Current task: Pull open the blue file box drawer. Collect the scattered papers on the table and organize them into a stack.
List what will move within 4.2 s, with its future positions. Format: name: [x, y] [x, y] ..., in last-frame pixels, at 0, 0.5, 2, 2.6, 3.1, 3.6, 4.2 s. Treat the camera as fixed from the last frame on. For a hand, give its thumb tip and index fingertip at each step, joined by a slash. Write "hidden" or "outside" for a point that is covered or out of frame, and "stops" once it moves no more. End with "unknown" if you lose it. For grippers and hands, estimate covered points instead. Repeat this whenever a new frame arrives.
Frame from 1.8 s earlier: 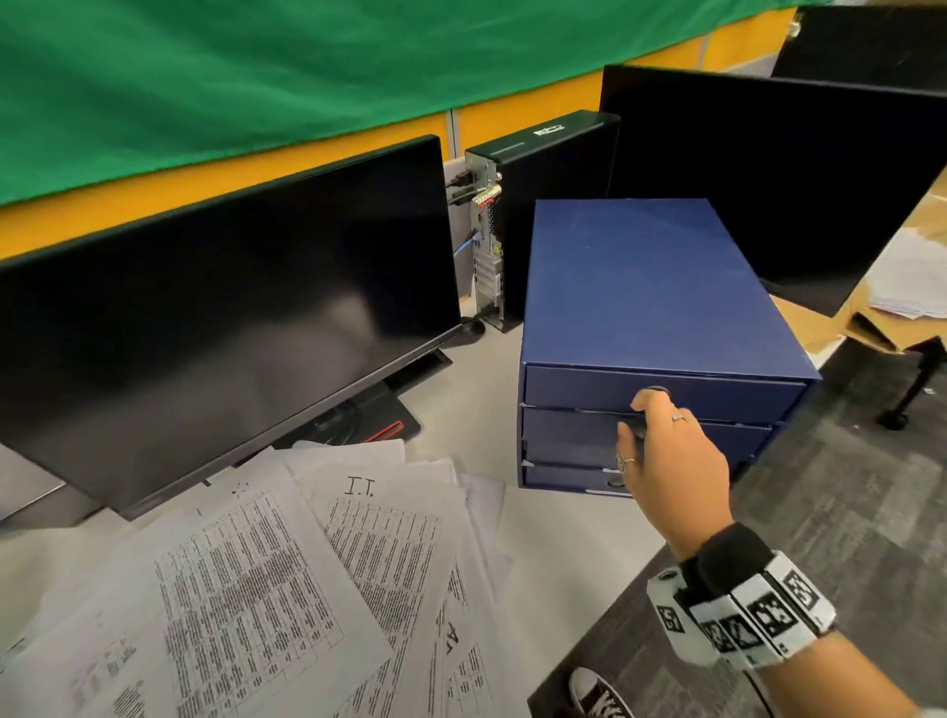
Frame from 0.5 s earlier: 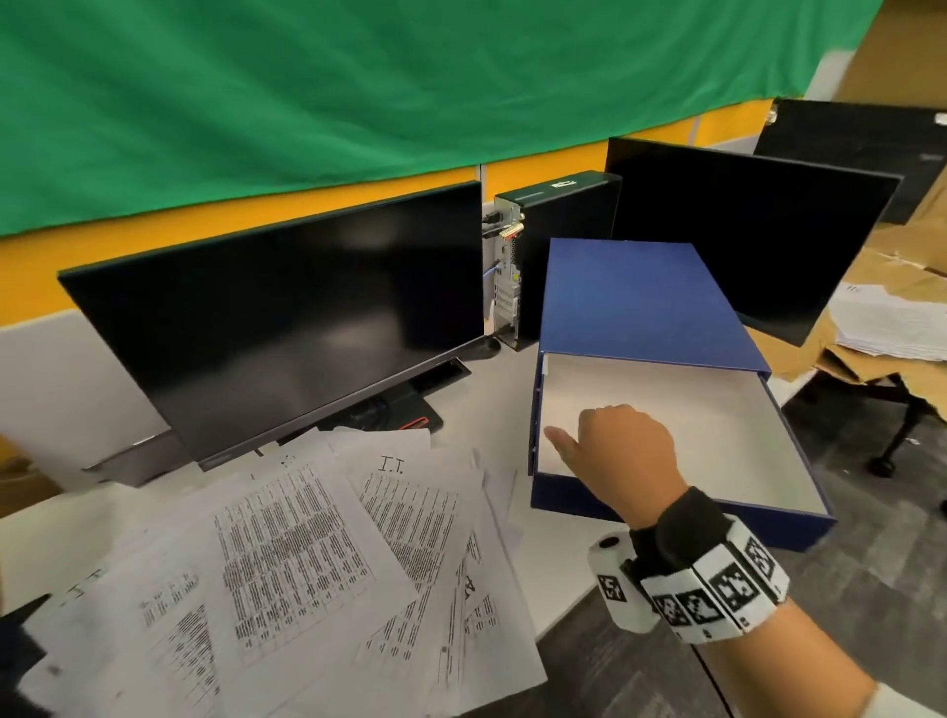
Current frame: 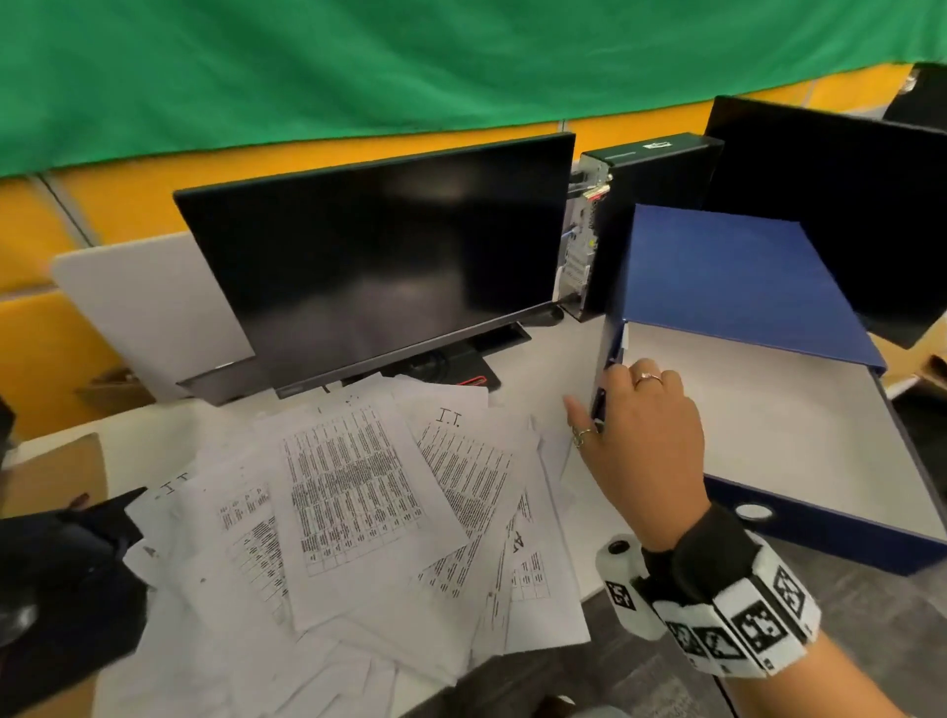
stack of printed papers: [355, 489] [350, 502] [360, 531] [385, 505] [446, 490] [412, 492] [431, 415]

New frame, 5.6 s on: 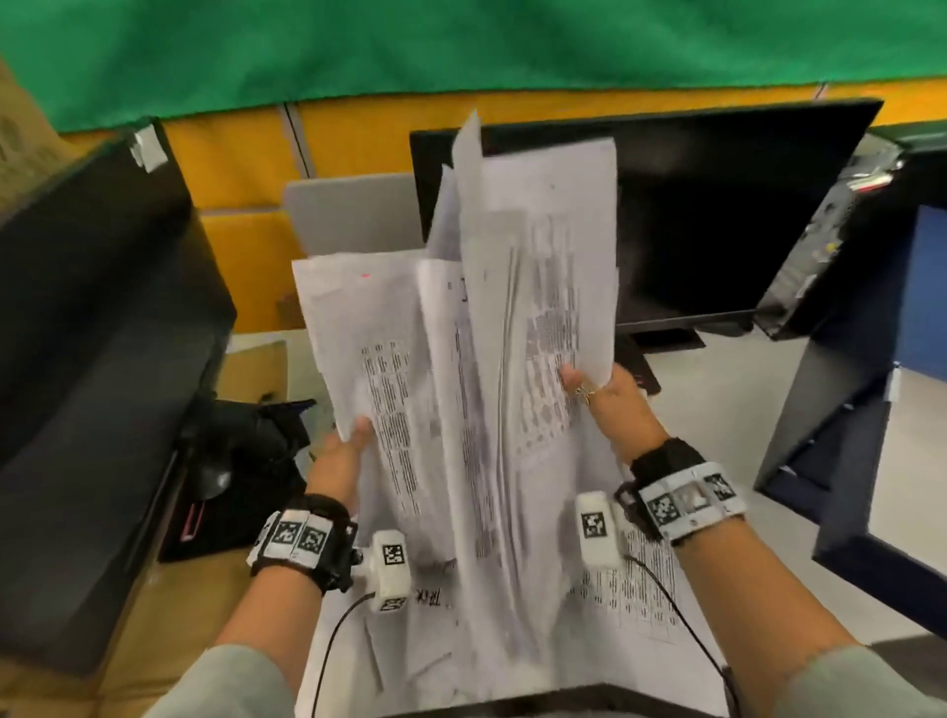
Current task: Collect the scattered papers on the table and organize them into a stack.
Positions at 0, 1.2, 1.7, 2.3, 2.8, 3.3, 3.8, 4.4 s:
stack of printed papers: [503, 392] [514, 385] [513, 384] [533, 401] [506, 409] [517, 411] [586, 428] [586, 460]
left hand: [379, 399]/[368, 419] [461, 378]/[442, 350] [482, 382]/[415, 317] [526, 326]/[483, 283] [474, 413]/[413, 339] [477, 429]/[461, 405] [424, 491]/[367, 461] [368, 471]/[341, 480]
right hand: [560, 365]/[552, 349] [567, 380]/[570, 346] [567, 383]/[582, 329] [545, 398]/[545, 354] [569, 397]/[559, 364] [550, 414]/[559, 384] [628, 430]/[639, 422] [630, 468]/[640, 459]

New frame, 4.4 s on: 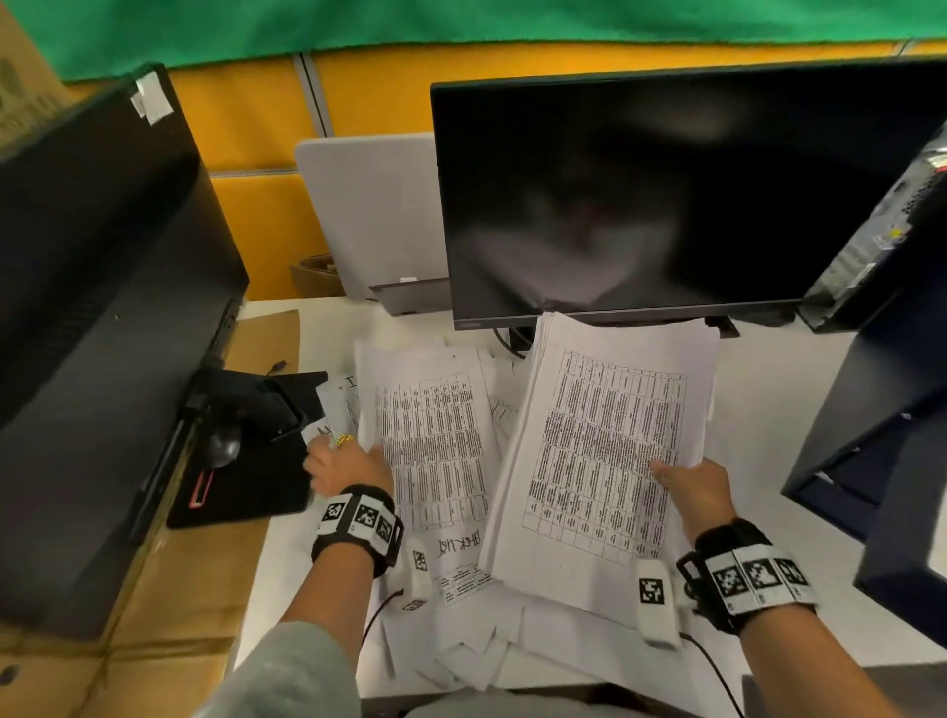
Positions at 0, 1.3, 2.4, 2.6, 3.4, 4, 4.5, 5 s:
stack of printed papers: [604, 452] [639, 452] [618, 470] [593, 475] [600, 470] [565, 427] [573, 377] [582, 323]
left hand: [376, 450]/[349, 457] [349, 397]/[337, 408] [451, 465]/[390, 424] [466, 475]/[420, 451] [416, 446]/[390, 452] [397, 416]/[387, 413] unknown
right hand: [650, 464]/[661, 454] [669, 470]/[687, 475] [643, 484]/[656, 498] [640, 495]/[647, 508] [650, 500]/[634, 498] [593, 446]/[598, 450] unknown

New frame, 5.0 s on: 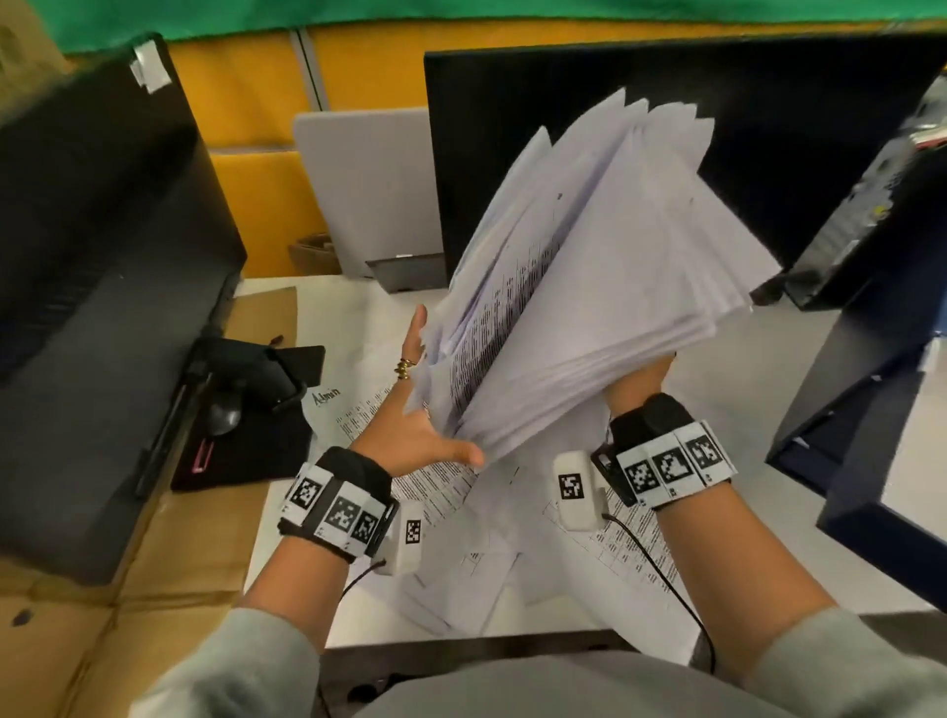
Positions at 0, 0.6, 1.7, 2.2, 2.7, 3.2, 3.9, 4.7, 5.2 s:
stack of printed papers: [570, 289] [524, 310] [504, 335] [543, 312] [659, 305] [604, 365] [550, 419] [525, 415] [516, 276]
left hand: [493, 464]/[444, 421] [449, 357]/[425, 302] [451, 363]/[417, 328] [485, 355]/[451, 331] [554, 498]/[517, 435] [418, 496]/[392, 497] [392, 424]/[368, 420] [400, 427]/[383, 398] [407, 348]/[393, 352]
right hand: [614, 339]/[605, 328] [586, 344]/[611, 275] [545, 393]/[562, 342] [601, 332]/[606, 314] [713, 362]/[721, 327] [656, 394]/[670, 383] [589, 425]/[603, 432] [567, 416]/[574, 398] [584, 302]/[590, 280]

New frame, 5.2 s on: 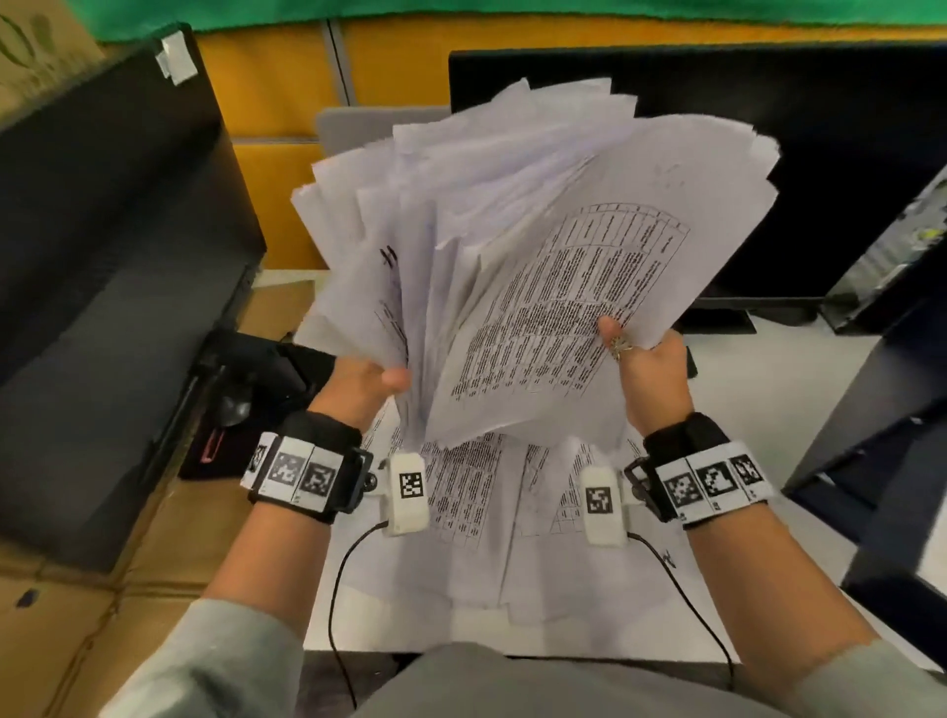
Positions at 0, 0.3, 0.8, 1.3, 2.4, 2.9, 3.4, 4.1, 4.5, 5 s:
stack of printed papers: [533, 289] [516, 319] [530, 382] [531, 352] [555, 372] [551, 377] [543, 378] [556, 351] [556, 353] [529, 354]
left hand: [416, 356]/[401, 361] [454, 367]/[430, 339] [433, 391]/[450, 316] [420, 363]/[427, 275] [501, 351]/[423, 300] [459, 364]/[431, 326] [491, 351]/[460, 292] [485, 374]/[448, 339] [507, 349]/[480, 314] [488, 394]/[467, 376]
right hand: [603, 320]/[610, 296] [583, 357]/[635, 302] [625, 393]/[597, 329] [642, 353]/[630, 290] [627, 399]/[617, 336] [612, 380]/[619, 329] [601, 372]/[616, 313] [597, 364]/[614, 313] [596, 352]/[620, 306] [570, 408]/[583, 372]

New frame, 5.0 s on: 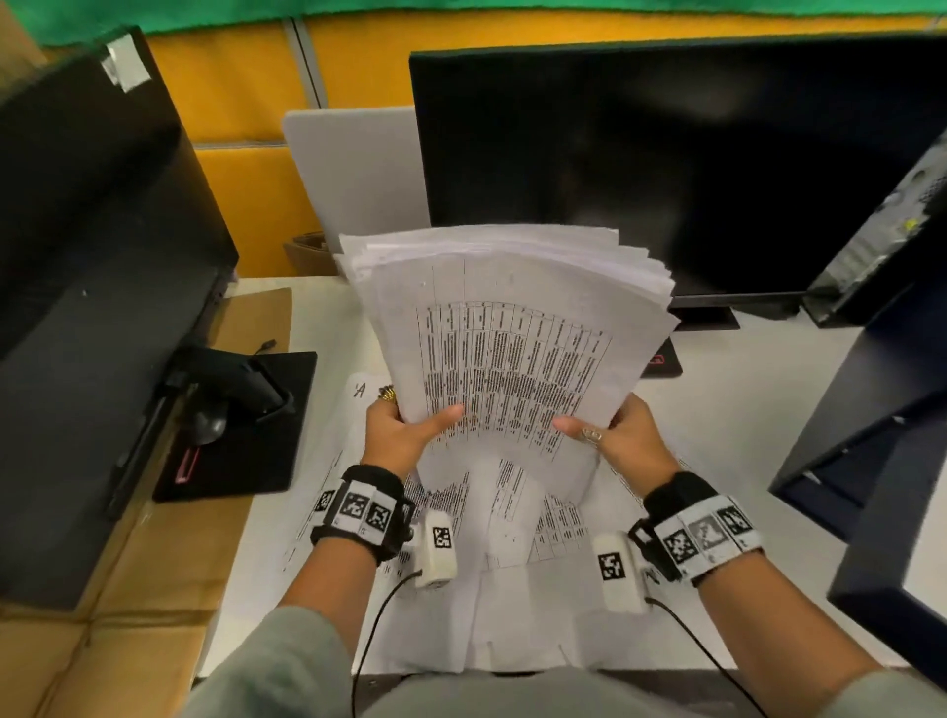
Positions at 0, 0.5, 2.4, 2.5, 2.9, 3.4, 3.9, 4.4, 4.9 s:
stack of printed papers: [506, 363] [594, 378] hidden hidden [671, 405] [603, 392] [559, 319] [543, 274] [518, 365]
left hand: [466, 405]/[444, 387] [387, 471]/[314, 432] [491, 461]/[455, 447] [494, 463]/[438, 435] [481, 448]/[463, 442] [455, 406]/[424, 398] [412, 304]/[453, 320] [450, 366]/[362, 315] [472, 360]/[447, 299]
right hand: [550, 417]/[562, 379] [631, 409]/[644, 393] unknown

